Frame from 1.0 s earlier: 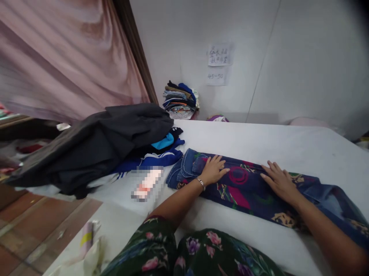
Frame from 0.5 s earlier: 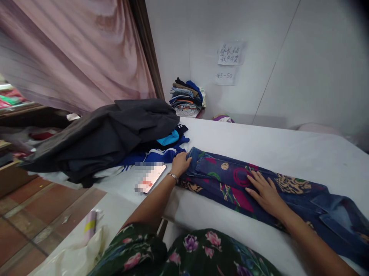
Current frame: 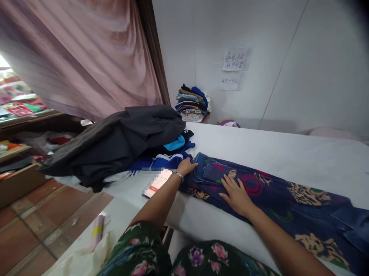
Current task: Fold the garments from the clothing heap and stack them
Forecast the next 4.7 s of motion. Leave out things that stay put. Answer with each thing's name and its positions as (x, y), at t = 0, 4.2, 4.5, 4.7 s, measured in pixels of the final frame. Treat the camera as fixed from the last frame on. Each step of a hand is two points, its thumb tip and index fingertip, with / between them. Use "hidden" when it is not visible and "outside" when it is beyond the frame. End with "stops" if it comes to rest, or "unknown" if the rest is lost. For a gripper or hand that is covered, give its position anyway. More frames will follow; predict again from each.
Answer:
patterned blue denim garment: (274, 201) (316, 214) (317, 216) (313, 215)
left hand: (198, 164)/(192, 161) (296, 202)/(290, 181) (310, 214)/(298, 192) (311, 216)/(300, 194)

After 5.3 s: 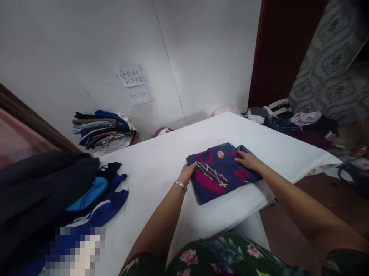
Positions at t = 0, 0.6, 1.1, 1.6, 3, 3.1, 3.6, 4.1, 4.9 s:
patterned blue denim garment: (223, 172) (201, 182) (205, 181) (205, 181) (201, 180) (201, 180) (201, 183) (201, 181) (198, 184)
left hand: (198, 161)/(196, 163) (172, 178)/(167, 175) (166, 170)/(168, 169) (169, 173)/(171, 172) (178, 218)/(185, 196) (178, 219)/(185, 197) (170, 189)/(165, 184) (176, 180)/(176, 179) (175, 181)/(171, 178)
right hand: (236, 158)/(236, 152) (213, 166)/(212, 158) (200, 155)/(200, 151) (202, 157)/(203, 152) (234, 178)/(222, 177) (235, 180)/(222, 178) (198, 184)/(194, 167) (191, 181)/(191, 169) (214, 164)/(215, 153)

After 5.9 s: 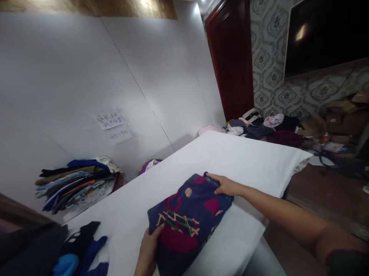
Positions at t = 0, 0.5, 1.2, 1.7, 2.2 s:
patterned blue denim garment: (188, 217) (214, 175) (225, 151) stops
left hand: (163, 223)/(161, 222) (197, 180)/(196, 177) unknown
right hand: (215, 194)/(205, 174) (236, 157)/(225, 146) (241, 141)/(235, 135) (234, 139)/(232, 136) (220, 150)/(219, 146)

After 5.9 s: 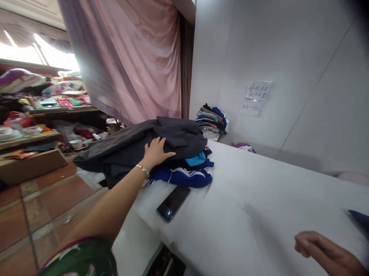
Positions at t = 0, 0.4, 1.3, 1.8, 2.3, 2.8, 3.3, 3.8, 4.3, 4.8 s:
dark grey blazer: (144, 147) (145, 143) (226, 153) (270, 194) (275, 196) (299, 234) (292, 226) (290, 231) (311, 222) outside
left hand: (174, 150)/(166, 137) (177, 136)/(171, 124) outside/(362, 154) (250, 181)/(240, 171) (257, 184)/(255, 181) (260, 170)/(257, 171) (248, 169)/(237, 167) (257, 166)/(249, 169) (256, 152)/(251, 148) (292, 62)/(269, 61)

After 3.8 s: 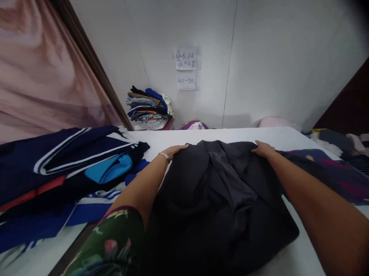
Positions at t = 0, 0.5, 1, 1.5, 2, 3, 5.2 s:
dark grey blazer: (222, 199) (225, 194) (243, 171) (224, 190) (212, 202) (224, 208) hidden
left hand: (190, 150)/(187, 153) (179, 137)/(175, 134) outside unknown
right hand: (251, 150)/(253, 145) (280, 130)/(282, 130) unknown

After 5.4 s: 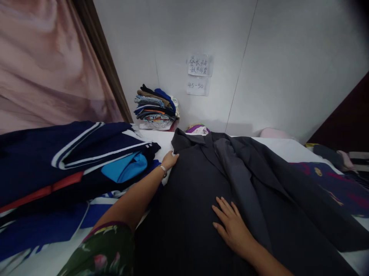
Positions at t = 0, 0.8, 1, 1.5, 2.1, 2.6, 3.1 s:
dark grey blazer: (234, 195) (237, 213) (236, 212) (240, 215) (266, 265) (261, 255) (250, 229)
left hand: (175, 150)/(169, 147) (170, 205)/(160, 197) (167, 205)/(156, 201) (161, 226)/(159, 202) (143, 256)/(152, 246) outside/(132, 244) (137, 256)/(147, 221)
right hand: (215, 224)/(211, 207) outside/(212, 257) outside/(213, 270) outside outside/(239, 275) outside outside/(233, 275)

